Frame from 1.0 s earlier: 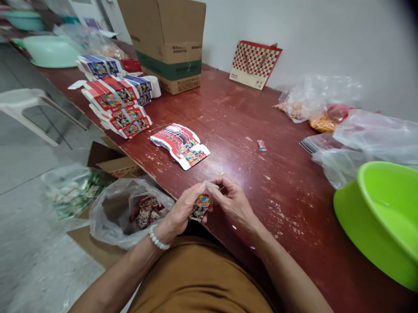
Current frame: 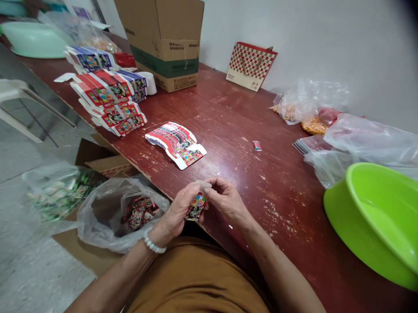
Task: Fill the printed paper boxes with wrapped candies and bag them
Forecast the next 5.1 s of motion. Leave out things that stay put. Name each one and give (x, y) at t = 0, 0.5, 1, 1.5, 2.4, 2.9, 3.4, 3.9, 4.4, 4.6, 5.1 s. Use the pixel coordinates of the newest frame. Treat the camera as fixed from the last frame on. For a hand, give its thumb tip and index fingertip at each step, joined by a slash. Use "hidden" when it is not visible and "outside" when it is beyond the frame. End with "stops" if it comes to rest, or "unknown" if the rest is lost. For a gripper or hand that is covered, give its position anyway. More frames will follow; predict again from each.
small red printed candy box: (198, 204) (193, 203) (189, 205) hidden hidden hidden hidden hidden hidden hidden hidden
small red printed candy box: (191, 155) (191, 155) (191, 155) (190, 155) (191, 158) (192, 192) (194, 187) (191, 200) (193, 187) (195, 182) (202, 188)
left hand: (202, 186)/(208, 189) (191, 176)/(209, 180) (197, 183)/(208, 181) (129, 182)/(131, 175) (185, 164)/(181, 151) (202, 202)/(206, 202) (201, 202)/(204, 200) (206, 214)/(205, 209) (208, 196)/(203, 196) (211, 189)/(206, 187) (206, 185)/(201, 176)
right hand: (203, 189)/(201, 188) (198, 191)/(200, 193) (194, 200)/(194, 196) (192, 156)/(203, 147) (208, 153)/(207, 157) (202, 170)/(200, 171) (199, 186)/(203, 171) (201, 201)/(200, 198) (198, 185)/(198, 177) (202, 176)/(204, 186) (208, 176)/(205, 175)

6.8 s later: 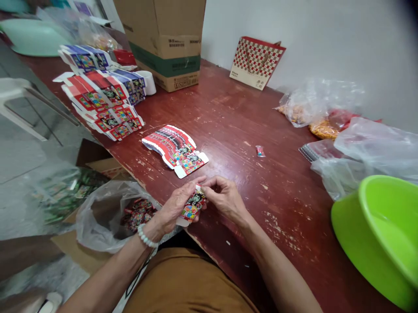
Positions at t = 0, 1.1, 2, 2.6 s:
small red printed candy box: (193, 206) hidden (180, 201) (175, 211)
small red wrapped candy: (260, 151) (251, 164) hidden hidden
right hand: (201, 188)/(204, 192) (255, 157)/(255, 159) (195, 179)/(195, 176) (179, 191)/(184, 195)

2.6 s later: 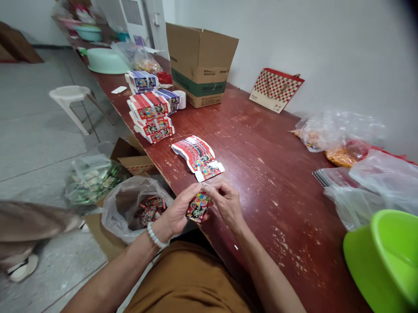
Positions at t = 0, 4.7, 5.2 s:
large green-striped cardboard carton of candies: (201, 67) hidden (271, 83)

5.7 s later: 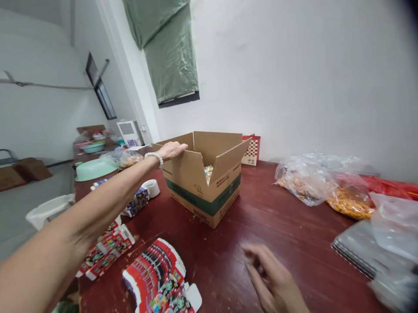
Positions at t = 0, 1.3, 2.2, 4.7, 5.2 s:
large green-striped cardboard carton of candies: (204, 178) (195, 179) (196, 175) (258, 177) (258, 182)
left hand: (188, 152)/(183, 153) (172, 162)/(175, 167) (184, 190)/(187, 175) (223, 197)/(221, 197) (224, 203)/(222, 198)
right hand: (241, 249)/(233, 239) (210, 178)/(205, 163) (214, 185)/(207, 181) (292, 217)/(281, 212) (311, 250)/(295, 228)

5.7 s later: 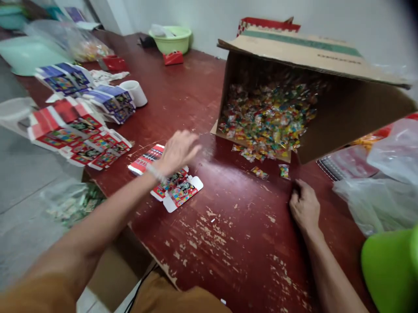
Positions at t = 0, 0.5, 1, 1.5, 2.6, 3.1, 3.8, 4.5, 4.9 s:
small red printed candy box: (183, 192) (189, 186) (191, 198) (195, 233) (196, 225) (187, 220) (192, 227) (187, 224) (195, 221)
flat red printed box blank: hidden hidden hidden hidden hidden (198, 252) (211, 249) stops
right hand: (295, 190)/(294, 179) (284, 205)/(283, 193) (226, 228)/(226, 210) (200, 247)/(205, 244) (212, 242)/(213, 249) (210, 256)/(219, 249) (201, 243)/(200, 247) (190, 245)/(196, 227) (192, 235)/(201, 211)

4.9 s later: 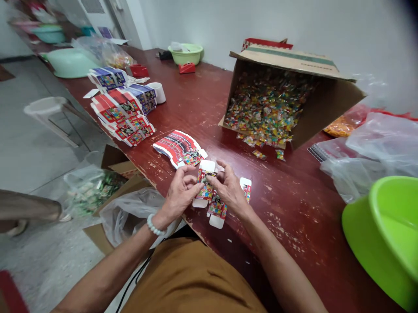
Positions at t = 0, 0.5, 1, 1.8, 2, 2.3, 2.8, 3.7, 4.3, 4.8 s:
small red printed candy box: (205, 184) (218, 206) (196, 207) (204, 190) (206, 181) (197, 174) (207, 180) (207, 187) (206, 187) (196, 193)
yellow-orange candy in clear wrapper: (259, 155) (259, 155) (259, 155) (259, 155) (257, 154) (254, 152) (223, 174) hidden hidden hidden
left hand: (205, 184)/(196, 169) (217, 196)/(217, 192) (195, 185)/(210, 197) (208, 171)/(215, 179) (212, 175)/(211, 173) (200, 171)/(194, 163) (206, 182)/(202, 172) (213, 171)/(212, 173) (205, 164)/(219, 170) (194, 176)/(201, 174)
right hand: (208, 177)/(213, 167) (221, 190)/(226, 189) (206, 190)/(205, 190) (213, 179)/(208, 175) (248, 153)/(248, 148) (254, 155)/(256, 156) (225, 172)/(222, 168) (216, 173)/(216, 169) (210, 174)/(210, 177) (202, 191)/(199, 183)

